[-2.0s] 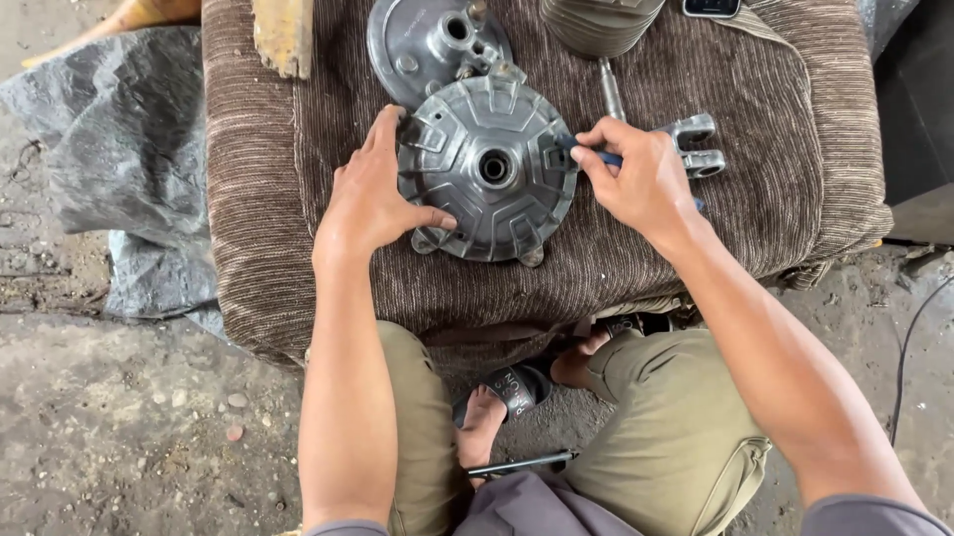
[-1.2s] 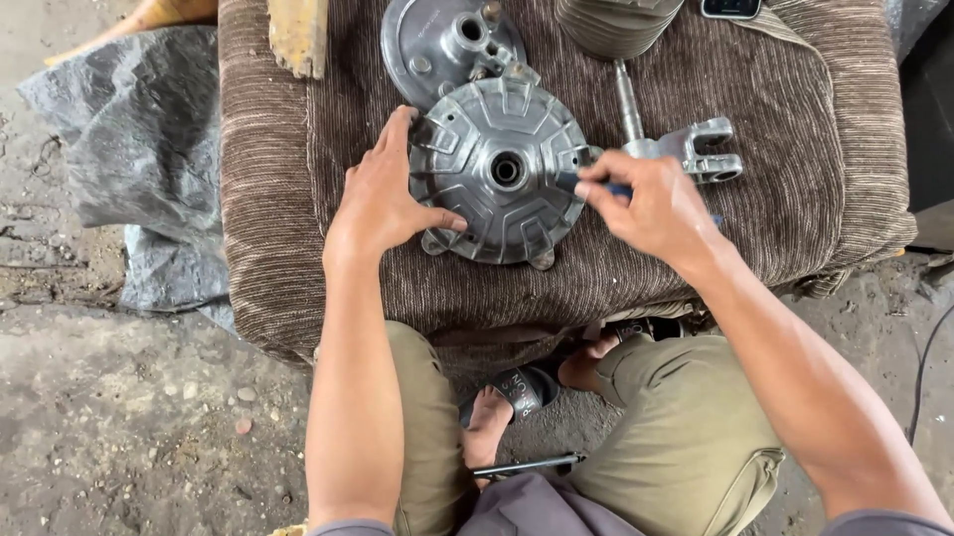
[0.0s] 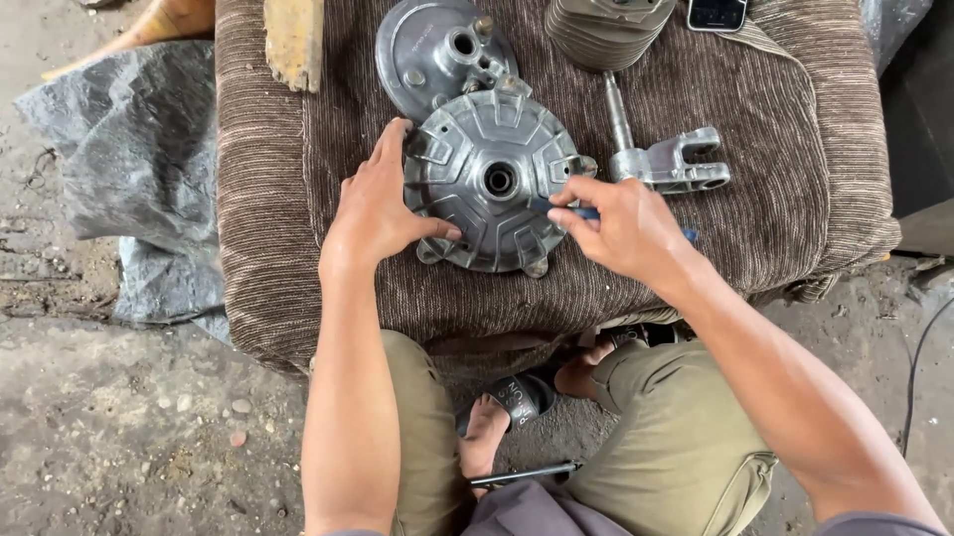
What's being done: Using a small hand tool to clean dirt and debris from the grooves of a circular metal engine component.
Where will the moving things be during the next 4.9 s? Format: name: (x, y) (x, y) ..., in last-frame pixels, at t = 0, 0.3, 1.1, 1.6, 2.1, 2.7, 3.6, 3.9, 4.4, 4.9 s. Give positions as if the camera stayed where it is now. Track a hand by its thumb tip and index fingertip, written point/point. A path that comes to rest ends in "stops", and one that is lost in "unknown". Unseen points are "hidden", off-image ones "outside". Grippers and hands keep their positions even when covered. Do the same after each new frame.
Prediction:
small blue-handled brush: (614, 219) (605, 229) (557, 250) (516, 208) (535, 144) (538, 149) (528, 149) (548, 122) (560, 117) (598, 124)
left hand: (461, 247)/(408, 125) (460, 246)/(410, 125) (465, 237)/(400, 119) (446, 240)/(401, 115) (464, 248)/(401, 113) (356, 124)/(359, 105) (343, 118)/(354, 104) (359, 114)/(372, 106) (364, 116)/(370, 108) (369, 118)/(378, 110)
right hand: (559, 214)/(560, 219) (537, 225)/(542, 234) (495, 255)/(497, 244) (450, 220)/(473, 220) (467, 146)/(478, 147) (458, 172)/(474, 174) (444, 176)/(468, 173) (465, 140)/(477, 135) (485, 137)/(499, 141) (528, 126)/(537, 131)

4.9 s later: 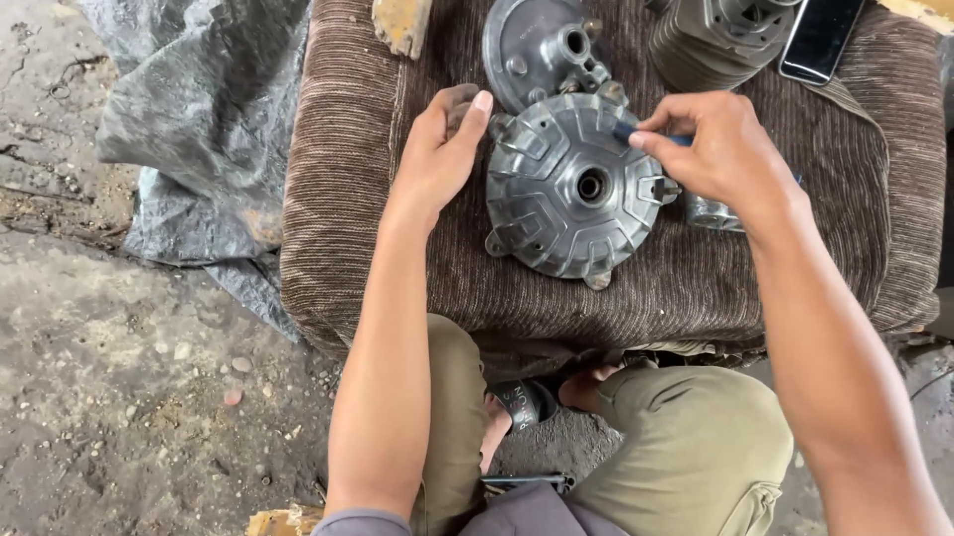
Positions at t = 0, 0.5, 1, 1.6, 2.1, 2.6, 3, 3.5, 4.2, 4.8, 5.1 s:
small blue-handled brush: (707, 150) (720, 164) (684, 172) (710, 239) (709, 243) (700, 241) (667, 270) (689, 258) (669, 280) (697, 262) (686, 281)
right hand: (633, 139)/(639, 146) (632, 165)/(641, 162) (617, 174)/(619, 165) (652, 242)/(649, 238) (645, 243)/(644, 248) (639, 227)/(639, 234) (602, 267)/(606, 265) (623, 242)/(621, 248) (603, 257)/(608, 265) (618, 254)/(624, 249) (607, 279)/(619, 279)

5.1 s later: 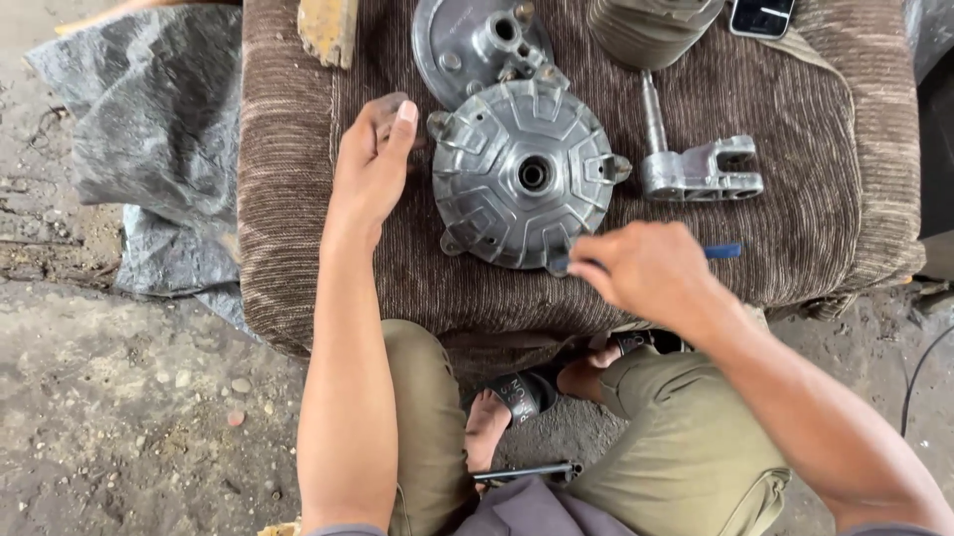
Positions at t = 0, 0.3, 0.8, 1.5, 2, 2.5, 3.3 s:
small blue-handled brush: (645, 258) (648, 252) (644, 266) (645, 257) (635, 242) (670, 231) (670, 263)
right hand: (566, 264)/(582, 263) (568, 258)/(592, 249) (569, 258)/(595, 263) (564, 254)/(586, 268) (561, 242)/(568, 244) (590, 233)/(606, 229) (603, 250)/(620, 255)

